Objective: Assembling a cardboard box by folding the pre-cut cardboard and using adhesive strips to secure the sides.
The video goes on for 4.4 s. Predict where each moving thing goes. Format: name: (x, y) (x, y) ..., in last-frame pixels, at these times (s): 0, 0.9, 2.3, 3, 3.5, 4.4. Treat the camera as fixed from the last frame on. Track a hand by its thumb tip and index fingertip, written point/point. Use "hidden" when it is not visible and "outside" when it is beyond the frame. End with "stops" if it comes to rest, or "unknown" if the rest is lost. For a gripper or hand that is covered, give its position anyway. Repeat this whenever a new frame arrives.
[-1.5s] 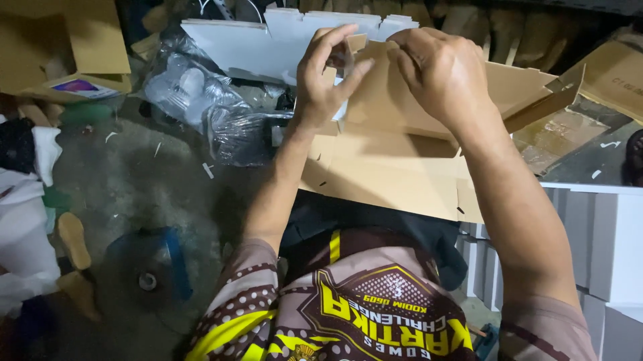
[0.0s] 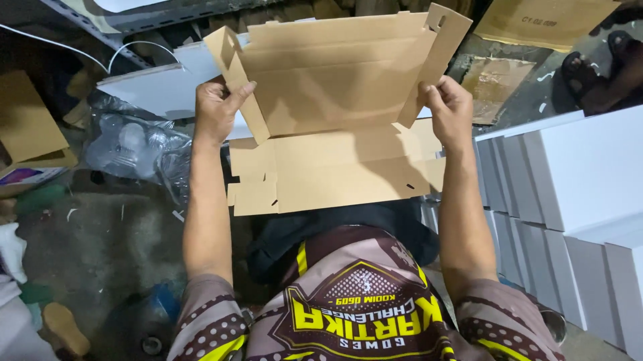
left hand: (254, 84)/(253, 92) (250, 81)/(258, 81) (255, 71)/(265, 68) (325, 71)/(330, 65) (326, 80)/(327, 65) (314, 98)/(305, 79)

